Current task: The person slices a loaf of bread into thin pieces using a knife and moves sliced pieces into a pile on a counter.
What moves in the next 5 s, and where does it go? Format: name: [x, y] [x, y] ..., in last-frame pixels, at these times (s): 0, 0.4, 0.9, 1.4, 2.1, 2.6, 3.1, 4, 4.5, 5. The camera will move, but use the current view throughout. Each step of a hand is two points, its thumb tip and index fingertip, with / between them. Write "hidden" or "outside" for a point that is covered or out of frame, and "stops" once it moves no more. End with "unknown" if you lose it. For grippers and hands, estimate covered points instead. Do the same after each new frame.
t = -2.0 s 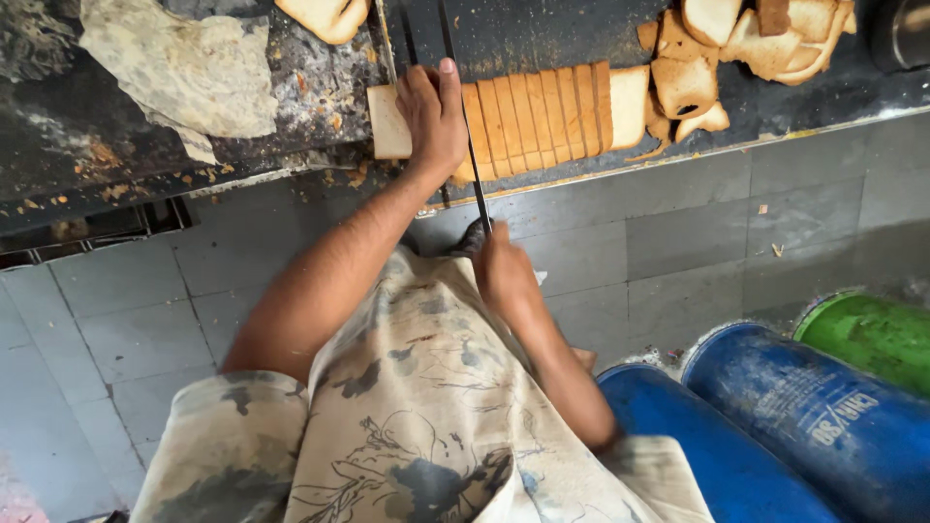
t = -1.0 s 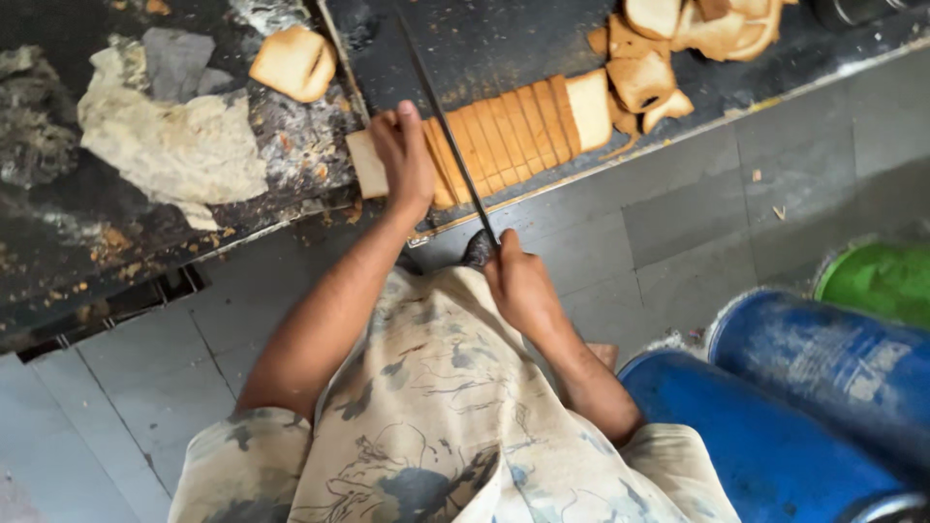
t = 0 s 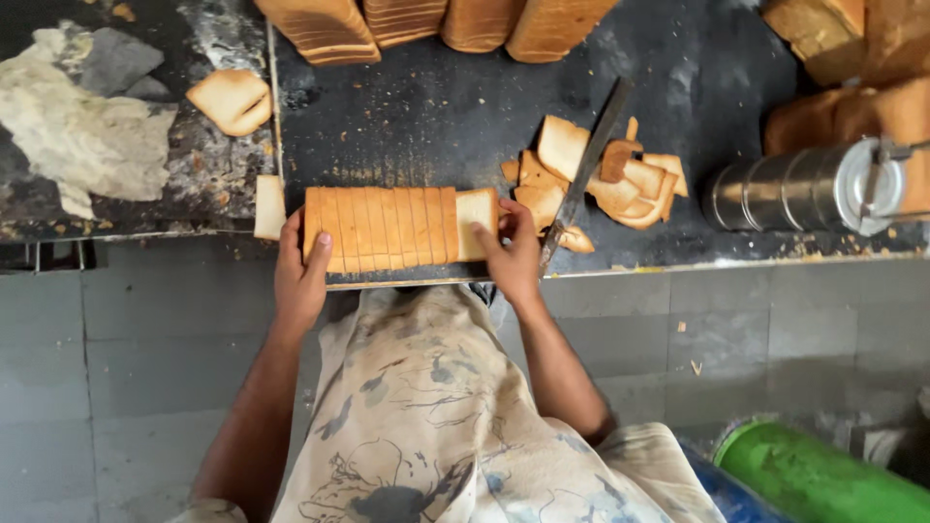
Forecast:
long bread knife: [586, 171] [586, 171] [586, 171] [586, 171] [586, 171] [586, 171] [586, 171] [586, 171] [586, 171] [559, 118]
golden bread loaf: [395, 228] [350, 236] [378, 157] outside outside outside outside hidden hidden hidden
golden bread loaf: hidden hidden hidden outside outside outside outside outside [390, 164] [363, 171]
left hand: [325, 236]/[310, 209] [317, 244]/[299, 214] [372, 236]/[349, 166] [688, 13]/outside outside outside outside [450, 120]/[445, 52] [339, 168]/[299, 114] [420, 197]/[393, 118]
right hand: [476, 225]/[501, 201] [447, 248]/[459, 214] [483, 211]/[495, 178] [688, 18]/outside outside outside outside outside [440, 197]/[448, 186] [511, 194]/[538, 186]

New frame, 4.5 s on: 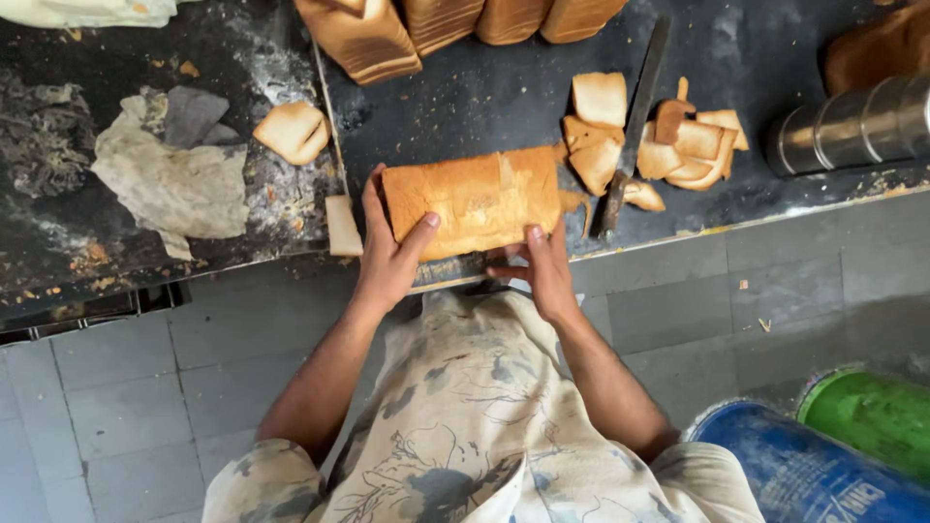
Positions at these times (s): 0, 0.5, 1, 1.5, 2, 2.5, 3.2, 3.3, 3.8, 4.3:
long bread knife: [634, 131] [619, 112] [636, 142] [472, 184] [478, 211] [477, 221] [460, 196] [473, 246] [521, 175] [467, 181]
golden bread loaf: [472, 200] [443, 210] [416, 224] [391, 226] stops
thin bread end crust: hidden hidden hidden hidden hidden hidden [468, 204] [468, 204] [532, 198] [534, 202]
left hand: [432, 217]/[382, 169] [502, 226]/[467, 155] [473, 205]/[446, 177] [452, 186]/[446, 179] [451, 186]/[446, 179] [455, 186]/[449, 182] [455, 184]/[449, 181] [456, 185]/[450, 180] [445, 184]/[443, 172] [444, 186]/[439, 177]
right hand: [528, 227]/[527, 211] [580, 203]/[608, 192] [598, 227]/[594, 231] [481, 288]/[492, 290] [484, 319]/[497, 314] [482, 317]/[495, 310] [476, 294]/[486, 284] [483, 315]/[493, 305] [510, 273]/[520, 264] [475, 286]/[488, 283]

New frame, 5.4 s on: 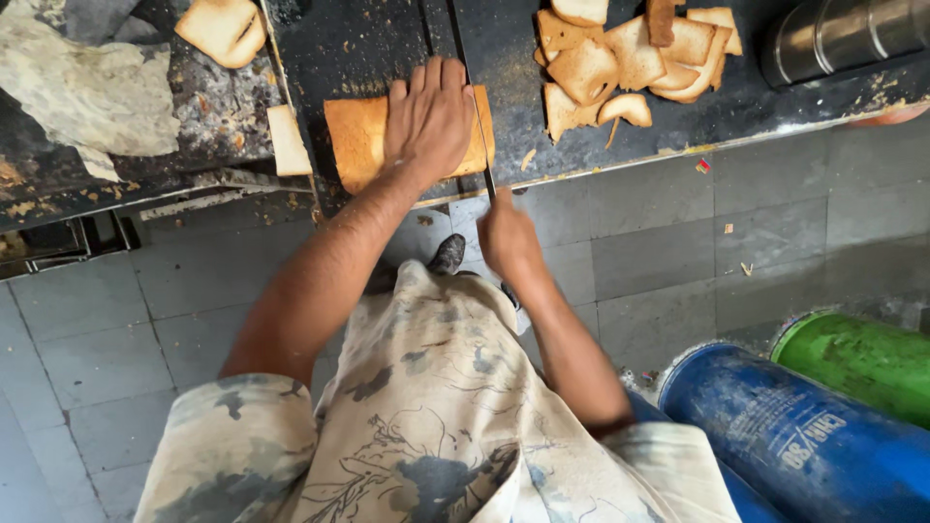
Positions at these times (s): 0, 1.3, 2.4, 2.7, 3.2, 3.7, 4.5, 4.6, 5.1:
long bread knife: [472, 102] [471, 109] [459, 97] [468, 178] [463, 105] [459, 98] [472, 183] [449, 135] [449, 115]
golden bread loaf: [410, 137] [414, 129] [418, 130] [417, 134] [423, 126] [425, 134] [431, 130] [432, 134] [439, 128]
left hand: [471, 90]/[459, 80] [455, 85]/[450, 73] [473, 89]/[458, 79] [471, 89]/[460, 82] [448, 89]/[443, 79] [447, 97]/[444, 88] [462, 90]/[453, 84] [462, 91]/[452, 86] [454, 85]/[450, 81]
right hand: [494, 224]/[503, 217] [489, 216]/[505, 214] [481, 219]/[492, 208] [480, 243]/[490, 232] [480, 216]/[498, 211] [479, 223]/[490, 212] [484, 261]/[496, 248] [467, 223]/[477, 212] [472, 217]/[485, 209]

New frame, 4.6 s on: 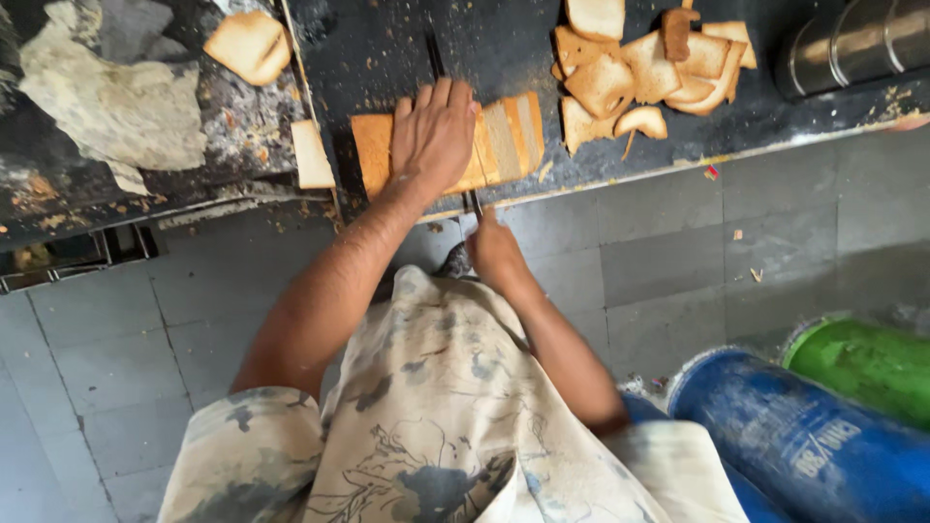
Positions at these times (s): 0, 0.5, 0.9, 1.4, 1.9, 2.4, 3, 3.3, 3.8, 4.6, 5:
long bread knife: [459, 145] [459, 126] [467, 116] [460, 95] [463, 119] [456, 157] [464, 123] [479, 180] [479, 182] [461, 167] [467, 108]
golden bread loaf: [443, 147] [450, 141] [454, 141] [453, 142] [454, 144] [454, 149] [462, 143] [464, 143] [465, 144] [469, 142] [471, 138]
left hand: [473, 104]/[463, 99] [465, 99]/[461, 94] [456, 102]/[449, 94] [456, 107]/[448, 101] [457, 105]/[452, 98] [468, 109]/[458, 100] [451, 107]/[445, 94] [450, 108]/[445, 101] [453, 109]/[447, 101] [469, 106]/[457, 102] [447, 97]/[446, 83]
right hand: [477, 233]/[487, 222] [482, 227]/[495, 219] [486, 228]/[500, 223] [480, 214]/[489, 204] [484, 240]/[498, 229] [474, 247]/[487, 235] [485, 228]/[500, 223] [497, 281]/[512, 275] [496, 284]/[509, 274] [478, 255]/[489, 243] [485, 221]/[498, 213]

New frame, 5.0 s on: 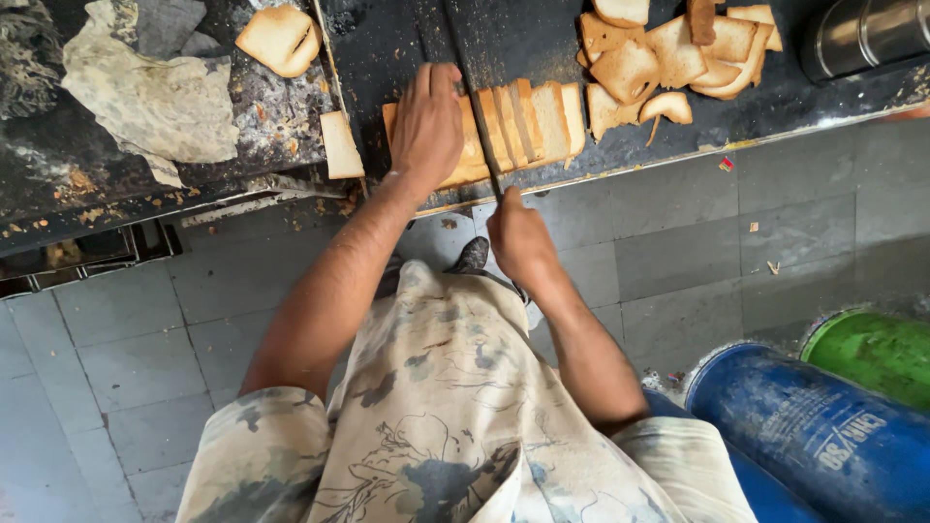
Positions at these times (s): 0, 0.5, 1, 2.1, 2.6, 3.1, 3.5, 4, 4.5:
long bread knife: [475, 105] [482, 170] [484, 168] [467, 122] [477, 170] [481, 188] [472, 193] [464, 120] [455, 112]
left hand: [455, 94]/[455, 79] [455, 102]/[450, 94] [456, 97]/[451, 90] [453, 102]/[459, 81] [451, 104]/[446, 96] [455, 103]/[451, 98] [459, 105]/[456, 98] [442, 111]/[439, 92] [445, 110]/[444, 93]
right hand: [494, 217]/[506, 209] [499, 273]/[513, 266] [503, 265]/[514, 256] [486, 221]/[498, 217] [495, 272]/[510, 265] [496, 277]/[510, 262] [487, 271]/[498, 263] [483, 230]/[498, 224] [472, 234]/[486, 227]

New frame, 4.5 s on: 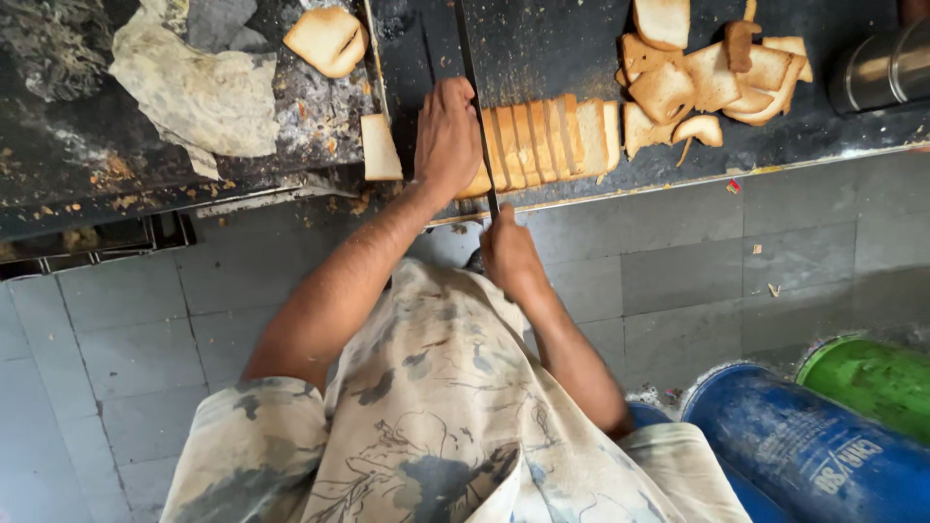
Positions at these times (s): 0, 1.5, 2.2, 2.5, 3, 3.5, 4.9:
long bread knife: [478, 116] [492, 178] [464, 131] [473, 175] [481, 137] [472, 129] [736, 80]
golden bread loaf: [513, 145] [526, 144] [533, 146] [534, 145] [534, 151] [534, 149] [551, 141]
left hand: [469, 114]/[469, 97] [463, 113]/[461, 93] [465, 114]/[466, 98] [468, 114]/[467, 103] [467, 108]/[463, 111] [465, 111]/[457, 120] [447, 103]/[444, 105]
right hand: [489, 238]/[502, 231] [502, 284]/[516, 272] [479, 231]/[490, 223] [492, 256]/[494, 268] [490, 250]/[506, 247] [483, 247]/[498, 240] [695, 176]/[725, 164]

